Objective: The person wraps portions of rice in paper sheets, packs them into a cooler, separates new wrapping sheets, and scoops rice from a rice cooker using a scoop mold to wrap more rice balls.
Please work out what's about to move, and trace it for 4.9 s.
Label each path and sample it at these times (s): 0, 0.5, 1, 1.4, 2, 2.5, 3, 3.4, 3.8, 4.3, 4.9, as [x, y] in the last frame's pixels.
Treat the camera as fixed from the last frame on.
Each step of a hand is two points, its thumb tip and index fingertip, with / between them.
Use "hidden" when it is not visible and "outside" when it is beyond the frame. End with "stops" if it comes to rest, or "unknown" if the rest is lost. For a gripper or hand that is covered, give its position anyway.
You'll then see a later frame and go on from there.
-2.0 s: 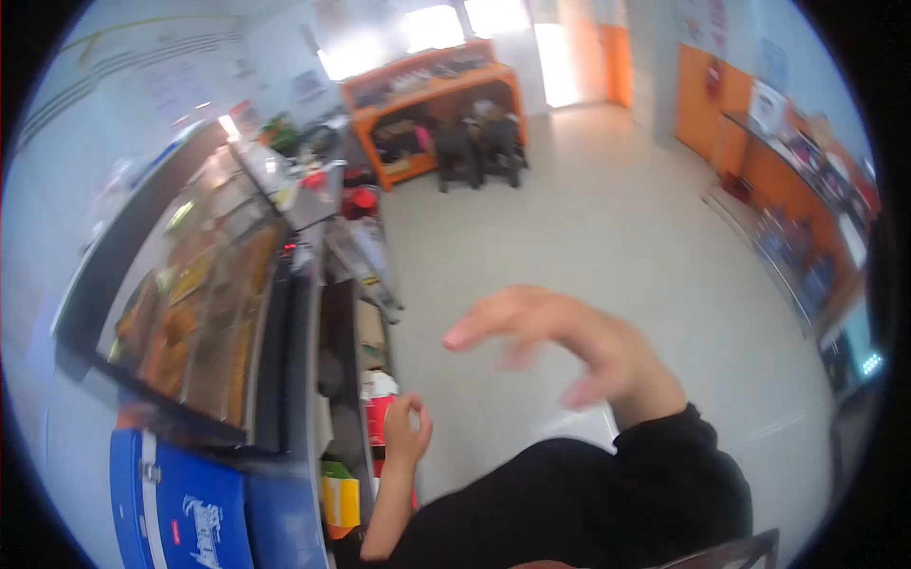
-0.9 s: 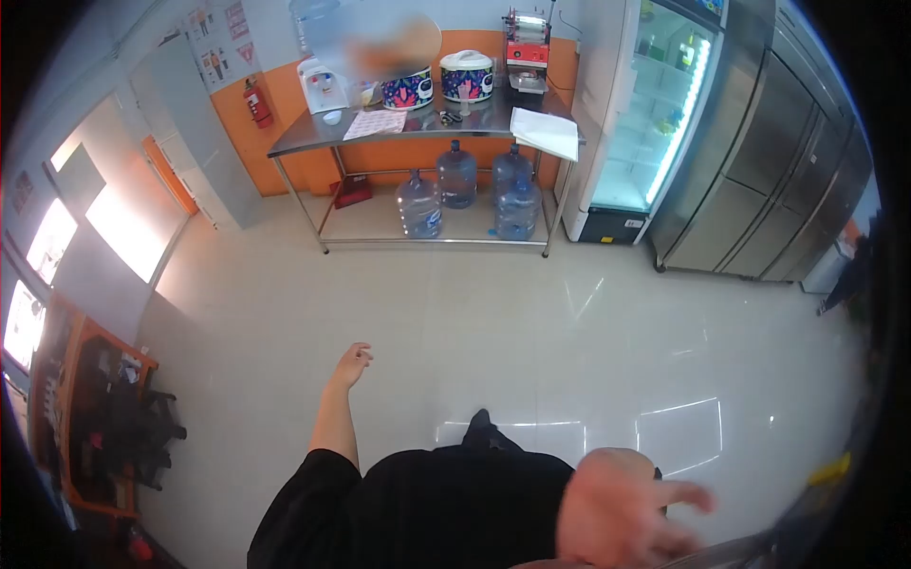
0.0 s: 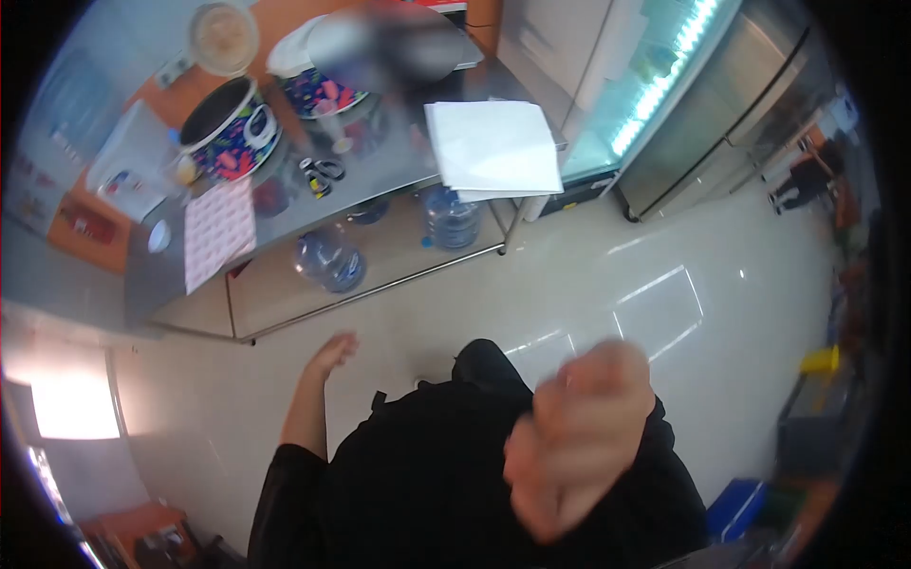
stack of white wrapping paper: [494, 148] [493, 152] [431, 144] [429, 134] stops
left hand: [350, 336]/[355, 337] [445, 155]/[430, 152] [381, 156]/[377, 155] [378, 154]/[364, 159] [372, 154]/[359, 154] [361, 167]/[355, 169] [364, 168]/[361, 171] [365, 173]/[369, 173] [385, 180]/[379, 164] [404, 154]/[386, 135] [398, 174]/[396, 167]
right hand: [518, 438]/[541, 454] [547, 156]/[550, 158] [484, 137]/[485, 136] [458, 148]/[451, 127] [411, 181]/[399, 159] [410, 176]/[396, 162] [412, 179]/[396, 163] [413, 181]/[396, 165] [414, 174]/[401, 164] [417, 162]/[404, 145] [422, 161]/[403, 141]

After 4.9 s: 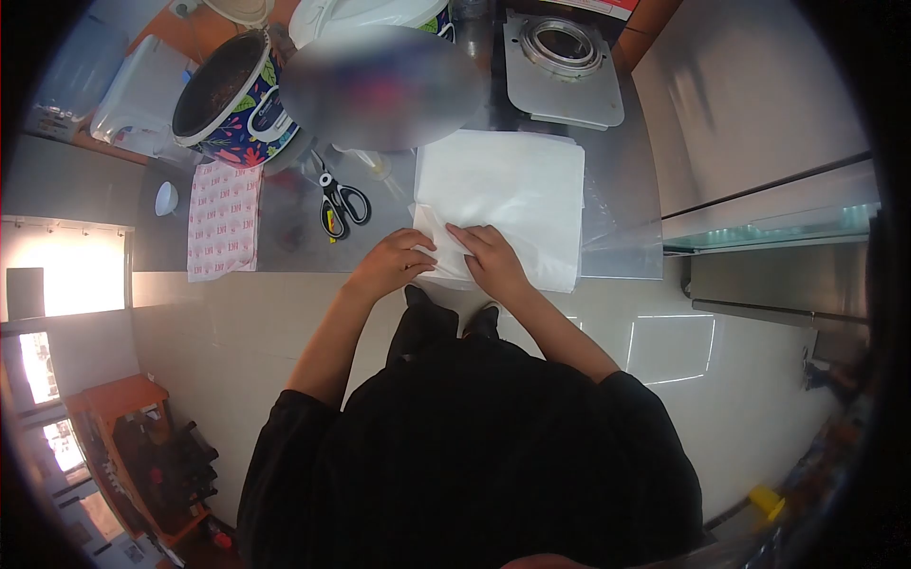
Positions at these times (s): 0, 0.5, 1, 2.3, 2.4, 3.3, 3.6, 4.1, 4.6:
white wrapping paper sheet: hidden hidden [699, 260] [460, 504] [454, 490] [457, 521] [407, 562] [460, 544] outside
left hand: [430, 269]/[431, 258] [443, 264]/[442, 235] [448, 270]/[461, 232] outside [157, 11]/[153, 1] [160, 136]/[171, 126] [391, 546]/[401, 546] [478, 533]/[480, 529] outside
right hand: [470, 255]/[451, 225] [486, 243]/[471, 214] [743, 370]/[749, 359] [505, 532]/[525, 530] [492, 532]/[513, 531] [455, 562]/[480, 564] outside [425, 562]/[445, 567] [382, 554]/[384, 551]

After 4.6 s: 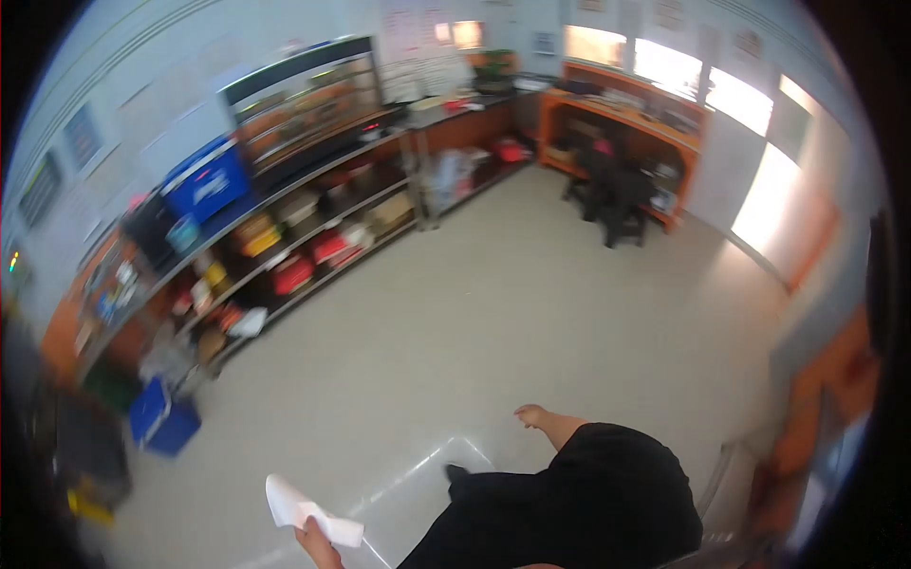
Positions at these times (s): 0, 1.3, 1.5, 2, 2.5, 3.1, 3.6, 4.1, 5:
white wrapping paper sheet: [306, 512] hidden hidden hidden [161, 268] [203, 241] [210, 238] [217, 230] [210, 223]
clear plastic jug with teal scoop: [182, 235] [182, 235] [182, 235] [182, 235] [185, 229] [237, 193] [244, 190] stops

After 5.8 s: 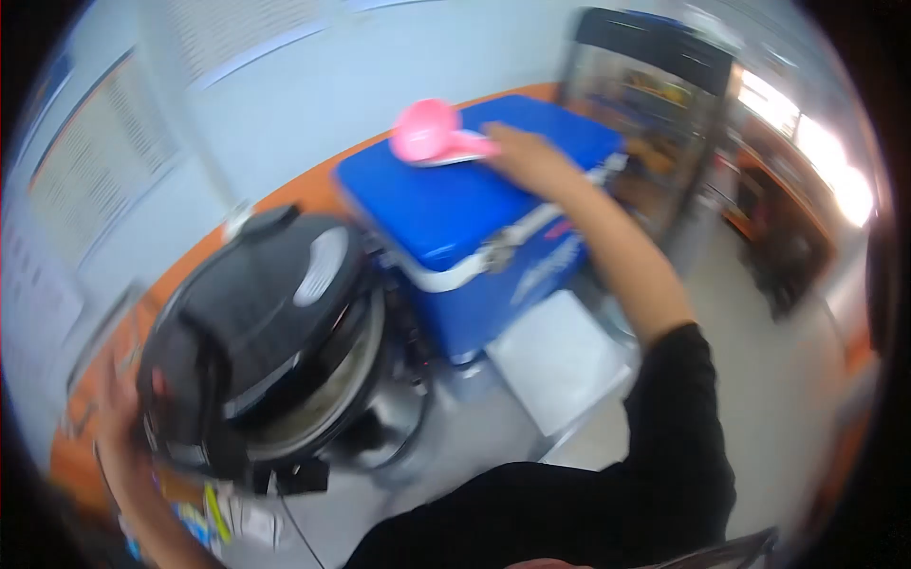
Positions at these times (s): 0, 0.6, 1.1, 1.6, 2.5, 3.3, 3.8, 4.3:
pink rice scoop mold: [434, 134] [351, 80] [292, 53] outside [277, 325] [281, 324] [278, 403] [268, 415]
white rice paddle: [448, 155] [431, 173] stops
black rice cooker lid: [249, 334] [191, 224] [197, 206] [243, 126] [204, 278] stops
left hand: [143, 374]/[121, 328] [96, 139]/[106, 167] [21, 210]/[30, 199] outside/[343, 550] [310, 496]/[306, 488] [313, 497]/[317, 489] [314, 498]/[315, 491] [321, 499]/[319, 487]
right hand: [486, 157]/[490, 141] [275, 184]/[284, 160] [286, 85]/[289, 68] [287, 19]/[309, 10] [292, 302]/[263, 296] [297, 305]/[276, 293] [306, 381]/[293, 370] [298, 392]/[282, 382]

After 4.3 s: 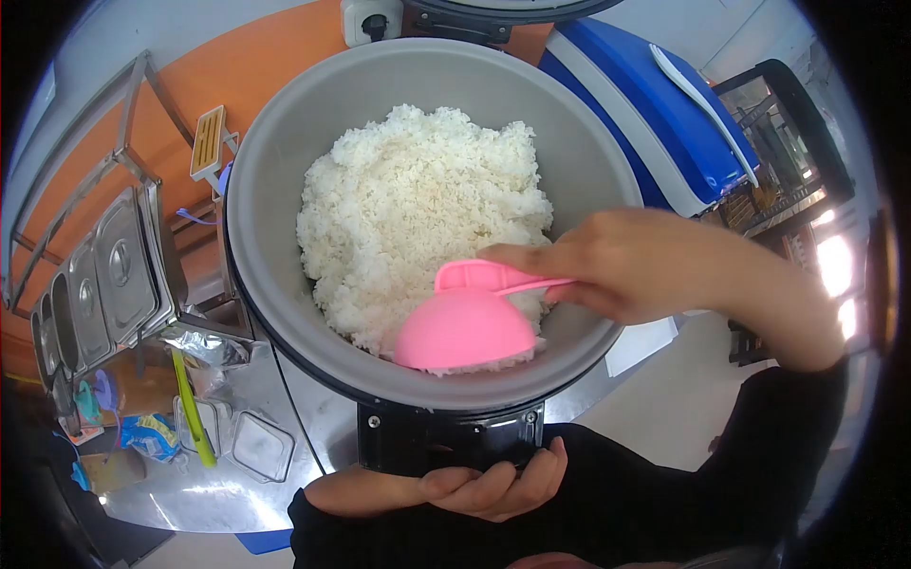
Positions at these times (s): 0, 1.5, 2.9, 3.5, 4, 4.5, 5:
pink rice scoop mold: [467, 323] [463, 322] [469, 314] [441, 314] [391, 235] [749, 268] [688, 331]
left hand: [531, 466]/[542, 450] [536, 460]/[550, 445] [530, 463]/[544, 450] [537, 458]/[546, 444] [535, 454]/[552, 444] [552, 460]/[569, 455] [619, 341]/[623, 313]
right hand: [559, 292]/[502, 262] [558, 296]/[497, 271] [549, 294]/[499, 268] [528, 285]/[476, 258] [494, 244]/[457, 250] [758, 310]/[735, 315] [695, 353]/[684, 351]

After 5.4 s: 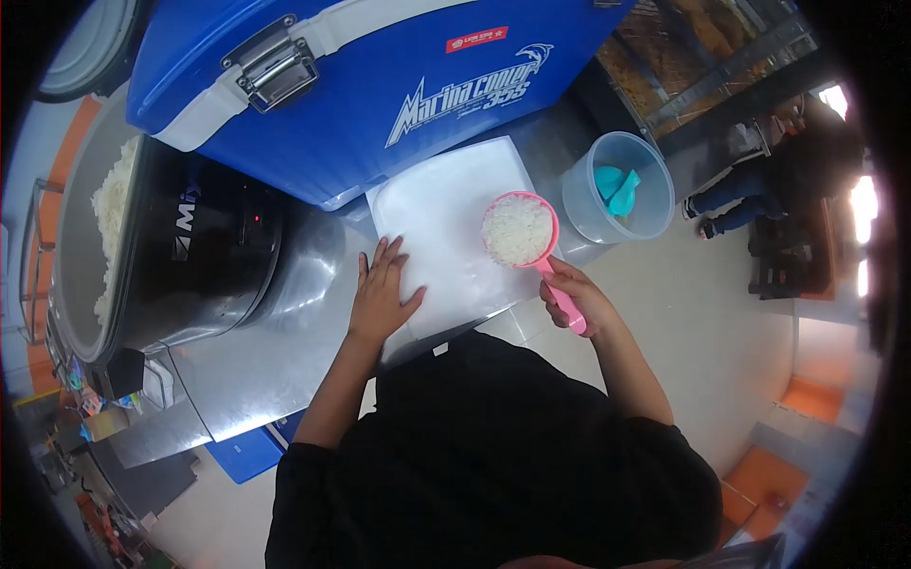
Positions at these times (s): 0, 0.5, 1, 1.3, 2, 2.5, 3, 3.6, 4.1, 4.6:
pink rice scoop mold: [522, 235] [478, 221] [502, 213] [489, 228] [485, 250] [485, 250] [485, 250] [485, 250] [485, 250] [486, 242]
left hand: [419, 288]/[407, 254] [416, 278]/[406, 241] [472, 174]/[498, 160] [501, 203]/[513, 172] [660, 257]/[655, 253] outside outside outside [432, 437]/[445, 432] [524, 289]/[496, 297]
right hand: [550, 273]/[535, 258] [512, 266]/[492, 224] [530, 255]/[537, 209] [506, 270]/[505, 221] [547, 295]/[559, 242] [778, 300]/[800, 283] [715, 416]/[750, 384] [671, 505]/[727, 469] [770, 385]/[796, 361] [624, 345]/[609, 320]

